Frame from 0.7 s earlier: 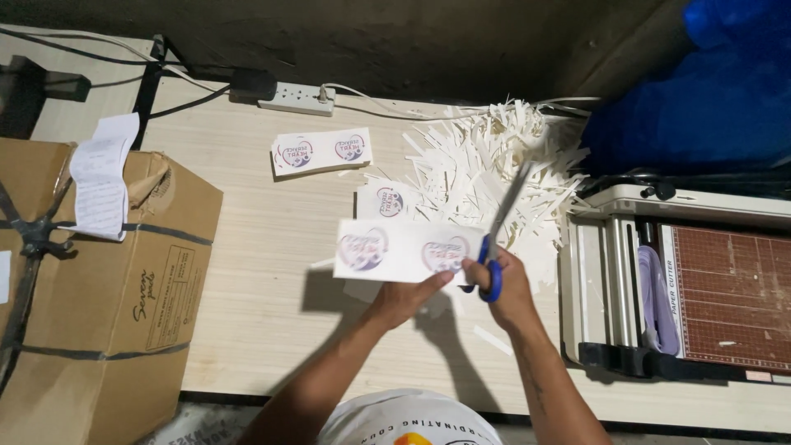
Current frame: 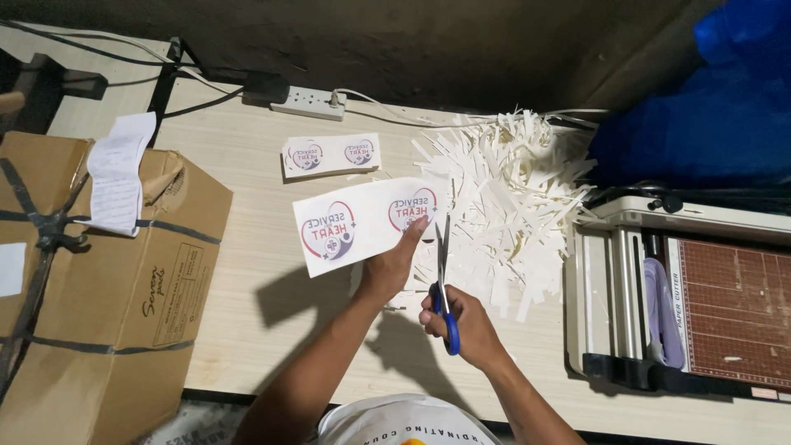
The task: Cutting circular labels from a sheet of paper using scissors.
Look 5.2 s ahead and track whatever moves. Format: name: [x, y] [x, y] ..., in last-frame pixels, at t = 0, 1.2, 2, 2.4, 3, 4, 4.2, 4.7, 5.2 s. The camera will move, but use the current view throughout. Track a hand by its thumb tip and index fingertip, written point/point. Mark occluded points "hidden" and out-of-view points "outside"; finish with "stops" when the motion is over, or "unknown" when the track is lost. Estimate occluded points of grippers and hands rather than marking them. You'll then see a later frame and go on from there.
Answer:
blue-handled scissors: [442, 284] [451, 272] [482, 246] [489, 239] [451, 273] [444, 274] [446, 273] [450, 266] [450, 264]
white paper strip with two round logos: [371, 225] [383, 231] [390, 216] [439, 207] [408, 160] [417, 163] [425, 167] [429, 186] [428, 188]
left hand: [423, 221]/[423, 212] [434, 237]/[431, 226] [438, 236]/[432, 231] [439, 251]/[436, 249] [421, 218]/[416, 210] [430, 219]/[423, 206] [432, 225]/[424, 215] [440, 243]/[428, 239] [438, 245]/[425, 242]
right hand: [420, 313]/[425, 308] [428, 298]/[432, 303] [448, 270]/[454, 275] [455, 263]/[463, 263] [429, 302]/[433, 296] [425, 298]/[433, 308] [424, 299]/[433, 308] [429, 289]/[435, 295] [428, 287]/[437, 299]

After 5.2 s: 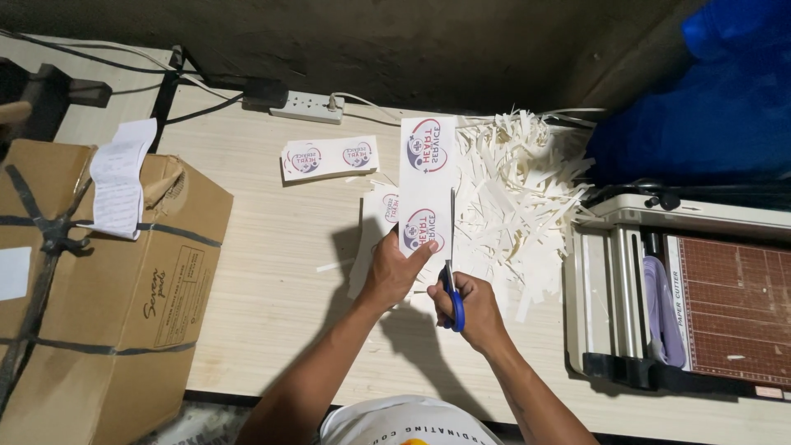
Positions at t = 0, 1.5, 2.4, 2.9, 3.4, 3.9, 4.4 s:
blue-handled scissors: [450, 263] [470, 240] [472, 231] [469, 257] [490, 245] [468, 270] [462, 271]
white paper strip with two round logos: [426, 188] [444, 213] [437, 209] [413, 248] [383, 207] [332, 154] [334, 158]
left hand: [437, 244]/[425, 242] [445, 268]/[439, 256] [445, 267]/[439, 252] [395, 237]/[398, 229] [355, 216]/[352, 206] [311, 165]/[305, 159] [336, 198]/[321, 189]
right hand: [428, 287]/[437, 299] [446, 256]/[443, 255] [446, 252]/[446, 254] [449, 289]/[464, 291] [468, 264]/[471, 267] [455, 289]/[476, 294] [467, 298]/[477, 289]

